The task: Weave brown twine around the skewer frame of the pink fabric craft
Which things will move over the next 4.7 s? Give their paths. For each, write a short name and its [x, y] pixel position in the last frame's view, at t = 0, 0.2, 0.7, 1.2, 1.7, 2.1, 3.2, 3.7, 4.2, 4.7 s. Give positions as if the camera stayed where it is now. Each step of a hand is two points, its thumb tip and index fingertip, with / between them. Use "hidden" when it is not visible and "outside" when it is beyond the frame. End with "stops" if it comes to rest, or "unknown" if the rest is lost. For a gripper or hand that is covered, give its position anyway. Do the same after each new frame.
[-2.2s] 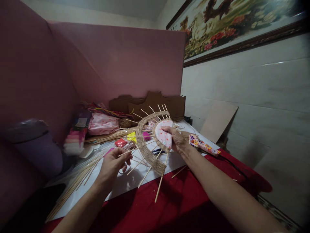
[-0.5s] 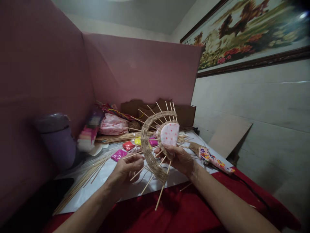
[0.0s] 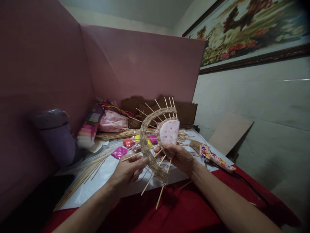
twine-woven skewer frame with pink fabric: [157, 138] [158, 138] [158, 140] [158, 142] [159, 143] [159, 143] [159, 145] [159, 145] [158, 148] [157, 153]
left hand: [150, 157]/[142, 168] [150, 158]/[142, 167] [150, 158]/[141, 168] [150, 159]/[147, 166] [145, 159]/[143, 157] [134, 157]/[139, 151] [139, 158]/[152, 167] [140, 160]/[152, 165] [146, 163]/[151, 168] [148, 167]/[153, 171]
right hand: [164, 147]/[157, 149] [164, 147]/[157, 149] [165, 145]/[158, 149] [165, 145]/[160, 148] [166, 143]/[162, 145] [166, 142]/[163, 146] [166, 145]/[162, 148] [166, 146]/[163, 151] [164, 150]/[161, 154] [163, 152]/[161, 158]

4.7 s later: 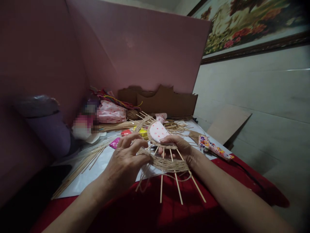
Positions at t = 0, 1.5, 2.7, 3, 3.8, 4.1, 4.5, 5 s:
twine-woven skewer frame with pink fabric: [156, 142] [155, 147] [157, 146] [156, 145] [158, 146] [157, 147] stops
floral hot glue gun: [213, 148] [213, 148] [213, 148] [213, 148] [213, 146] [210, 144] [218, 139] [220, 139]
small brown cardboard scrap: [194, 137] [194, 137] [194, 137] [194, 137] [194, 137] [194, 137] [207, 139] [206, 140]
left hand: [146, 156]/[152, 160] [152, 164]/[156, 163] [151, 161]/[150, 165] [149, 160]/[150, 164] [148, 161]/[151, 166] [149, 162]/[151, 166] [150, 162]/[151, 167] [152, 162]/[151, 168]
right hand: [162, 142]/[160, 148] [159, 144]/[155, 148] [171, 138]/[169, 137] [200, 169]/[192, 163] [220, 154]/[215, 143] [215, 150]/[207, 142] [223, 146]/[220, 147] [218, 149]/[213, 145]

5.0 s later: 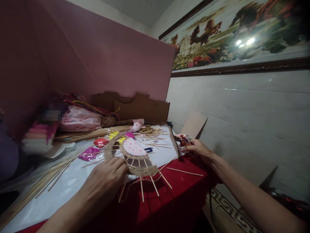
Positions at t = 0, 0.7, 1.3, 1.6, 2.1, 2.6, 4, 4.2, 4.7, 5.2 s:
floral hot glue gun: [184, 140] [188, 134] [155, 181] [151, 188] [145, 193] [145, 166] [144, 159] stops
left hand: [126, 169]/[126, 175] [125, 169]/[126, 175] [127, 170]/[126, 174] [128, 172]/[127, 175] [129, 173]/[128, 176] [132, 168]/[130, 171] [131, 162]/[132, 166] stops
right hand: [182, 149]/[180, 146] [182, 140]/[180, 142] [158, 195]/[162, 197] [158, 192]/[158, 194] [155, 183]/[151, 187] [153, 174]/[159, 174] [149, 168]/[161, 165] [148, 167]/[161, 164] [149, 167]/[160, 165] [151, 167]/[161, 165]

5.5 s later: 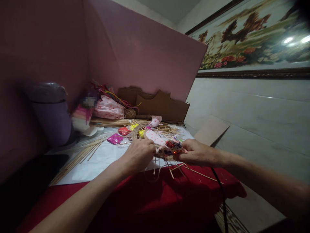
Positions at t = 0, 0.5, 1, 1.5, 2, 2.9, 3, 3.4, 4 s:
floral hot glue gun: [171, 149] [171, 150] [170, 150] [171, 150] [178, 143] [202, 153] [202, 153] [208, 157] [208, 157]
right hand: [175, 158]/[185, 157] [175, 159]/[185, 158] [175, 160]/[185, 161] [175, 160]/[185, 161] [179, 154]/[189, 158] [208, 156]/[203, 149] [205, 155]/[198, 146] [169, 153]/[164, 154] [171, 133]/[156, 145]

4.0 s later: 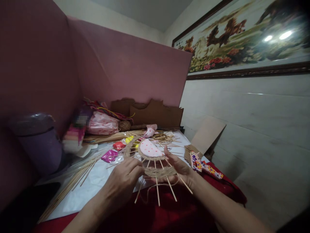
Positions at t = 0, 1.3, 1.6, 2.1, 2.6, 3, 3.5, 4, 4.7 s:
twine-woven skewer frame with pink fabric: [150, 157] [148, 142] [147, 143] stops
left hand: [142, 172]/[143, 176] [141, 157]/[145, 162] [142, 158]/[145, 157] [142, 161]/[144, 161] [143, 163]/[145, 159] [143, 165]/[145, 158] [143, 163]/[146, 157] [141, 162]/[145, 158] [140, 160]/[146, 160]
right hand: [164, 147]/[150, 161] [156, 152]/[144, 151] stops

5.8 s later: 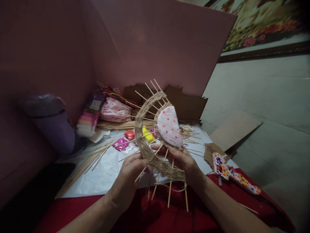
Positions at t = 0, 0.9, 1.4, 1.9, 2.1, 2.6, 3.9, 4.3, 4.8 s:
twine-woven skewer frame with pink fabric: [160, 137] [159, 136] [159, 137] [159, 136] [159, 136] [169, 131] [160, 135] stops
left hand: [151, 161]/[159, 157] [155, 161]/[159, 151] [156, 160]/[158, 158] [156, 161]/[160, 155] [156, 162]/[160, 153] [157, 161]/[162, 151] [162, 168]/[168, 166] [163, 170]/[168, 165] [161, 165]/[167, 174]
right hand: [171, 149]/[156, 145] [171, 149]/[157, 146] [170, 150]/[156, 146] [170, 150]/[156, 146] [169, 149]/[156, 146] [178, 141]/[164, 137] [170, 146]/[155, 144] stops

